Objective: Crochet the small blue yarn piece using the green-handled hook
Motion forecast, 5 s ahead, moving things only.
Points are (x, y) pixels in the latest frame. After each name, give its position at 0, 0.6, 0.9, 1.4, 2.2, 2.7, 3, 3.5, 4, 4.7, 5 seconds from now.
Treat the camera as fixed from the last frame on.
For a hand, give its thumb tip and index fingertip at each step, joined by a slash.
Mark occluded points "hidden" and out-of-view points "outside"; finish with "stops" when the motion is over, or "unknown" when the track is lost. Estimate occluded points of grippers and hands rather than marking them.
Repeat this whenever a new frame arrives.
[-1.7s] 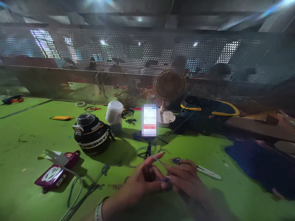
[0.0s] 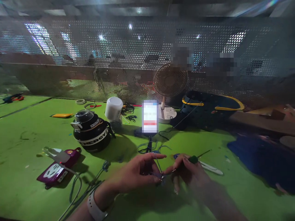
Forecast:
green-handled crochet hook: (189, 161) (189, 169) (175, 187) (170, 184) (192, 163) (190, 183) (188, 180) (183, 180) stops
small blue crocheted yarn piece: (161, 179) (159, 177) (158, 172) (159, 175) (159, 169) (165, 173) (163, 168) (159, 165) (161, 166) (160, 168) (159, 163)
left hand: (161, 183)/(166, 157) (160, 179)/(163, 155) (162, 174)/(159, 150) (164, 183)/(164, 150) (161, 174)/(164, 153) (167, 181)/(167, 158) (166, 169)/(163, 153) (163, 168)/(160, 148) (166, 169)/(158, 148) (165, 173)/(159, 145) (163, 166)/(154, 142)
right hand: (181, 158)/(176, 169) (180, 166)/(168, 174) (168, 184)/(159, 179) (165, 183)/(158, 182) (181, 160)/(173, 162) (178, 180)/(168, 169) (174, 173)/(165, 167) (168, 174)/(161, 166) (172, 170)/(165, 166) (171, 173)/(164, 169) (175, 179)/(169, 170)

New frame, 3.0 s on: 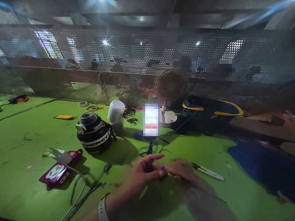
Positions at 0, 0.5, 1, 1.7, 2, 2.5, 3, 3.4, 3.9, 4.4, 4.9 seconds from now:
green-handled crochet hook: (189, 183) (184, 183) (186, 180) (185, 183) (185, 182) (185, 180) (186, 180) (189, 180) (198, 172) (190, 168) (189, 175)
small blue crocheted yarn piece: (164, 171) (160, 168) (162, 169) (161, 171) (160, 166) (158, 164) (158, 163) (158, 164) (159, 165) (161, 167) (164, 171)
left hand: (167, 172)/(163, 156) (164, 171)/(161, 151) (167, 172)/(159, 151) (165, 176)/(159, 148) (164, 169)/(155, 145) (162, 166)/(155, 144) (162, 164)/(155, 145) (162, 164)/(155, 145) (163, 166)/(156, 147) (165, 170)/(159, 150) (167, 172)/(160, 153)
right hand: (174, 176)/(166, 170) (169, 178)/(162, 170) (172, 174)/(166, 169) (172, 177)/(165, 172) (176, 182)/(170, 173) (179, 181)/(172, 173) (179, 177)/(174, 176) (182, 175)/(176, 176) (185, 167)/(182, 164) (179, 166)/(174, 163) (173, 171)/(166, 165)

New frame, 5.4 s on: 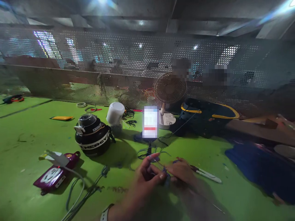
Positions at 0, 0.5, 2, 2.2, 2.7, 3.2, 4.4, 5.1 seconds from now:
green-handled crochet hook: (187, 185) (190, 178) (194, 173) (194, 173) (193, 171) (188, 167) (190, 168) (186, 168)
left hand: (166, 174)/(160, 155) (163, 171)/(157, 151) (161, 172)/(155, 149) (162, 173)/(155, 149) (163, 174)/(157, 150) stops
right hand: (167, 179)/(163, 172) (176, 173)/(171, 169) (183, 168)/(179, 168) (183, 168)/(179, 168) (182, 166)/(178, 167) (179, 163)/(178, 166) (180, 163)/(179, 164) (178, 165)/(177, 167)

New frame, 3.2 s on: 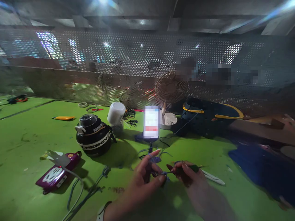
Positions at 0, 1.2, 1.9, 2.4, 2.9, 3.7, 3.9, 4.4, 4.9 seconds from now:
green-handled crochet hook: (190, 169) (192, 170) (188, 169) (186, 185) (188, 176) (175, 180) (180, 185) (192, 186) (187, 169)
small blue crocheted yarn piece: (165, 176) (165, 176) (164, 175) (167, 176) (164, 173) (162, 177) (167, 185) (161, 177) (161, 176)
left hand: (163, 177)/(158, 151) (164, 176)/(158, 152) (164, 176)/(159, 152) (167, 177)/(161, 153) (164, 173)/(157, 152) (164, 174)/(157, 150) (166, 181)/(165, 157) (161, 176)/(160, 153) (164, 179)/(163, 155)
right hand: (181, 164)/(179, 167) (182, 165)/(180, 166) (179, 166)/(178, 168) (171, 182)/(170, 175) (174, 171)/(172, 170) (165, 180)/(160, 173) (169, 184)/(168, 179) (180, 194)/(177, 184) (182, 165)/(178, 167)

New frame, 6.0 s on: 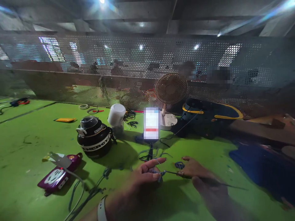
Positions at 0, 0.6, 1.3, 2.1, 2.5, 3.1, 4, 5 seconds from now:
green-handled crochet hook: (202, 179) (195, 186) (195, 184) (198, 173) (198, 173) (198, 172) (188, 194) (193, 190)
left hand: (160, 177)/(165, 160) (168, 178)/(164, 158) (164, 172)/(160, 156) (165, 175)/(163, 157) (164, 175)/(162, 158) (165, 174)/(162, 158) (160, 171)/(160, 160) (164, 179)/(164, 160)
right hand: (190, 178)/(181, 174) (182, 183)/(175, 172) (185, 183)/(176, 175) (190, 169)/(182, 170) (190, 169)/(182, 171) (190, 170)/(182, 170) (167, 187)/(163, 186) (179, 194)/(173, 183)

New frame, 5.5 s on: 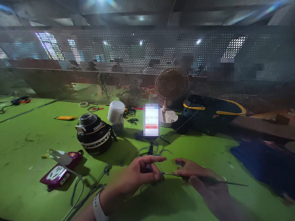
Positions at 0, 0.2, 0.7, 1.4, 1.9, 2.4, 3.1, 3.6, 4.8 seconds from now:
green-handled crochet hook: (203, 179) (201, 175) (193, 178) (187, 187) (180, 181) (189, 182) (193, 183) (199, 174) (196, 177)
small blue crocheted yarn piece: (161, 176) (162, 177) (164, 174) (160, 171) (162, 170) (157, 171) (156, 172) stops
left hand: (164, 178)/(165, 160) (164, 178)/(165, 161) (166, 175)/(162, 154) (164, 168)/(160, 151) (164, 169)/(161, 151) (160, 168)/(161, 152) (158, 169)/(163, 155) (159, 171)/(161, 156) (159, 171)/(163, 156)
right hand: (188, 176)/(181, 174) (190, 172)/(184, 171) (180, 174)/(173, 167) (165, 171)/(156, 172) (171, 177)/(163, 171) (178, 182)/(172, 176) (176, 182)/(171, 177) (184, 170)/(182, 167) (182, 175)/(179, 172)

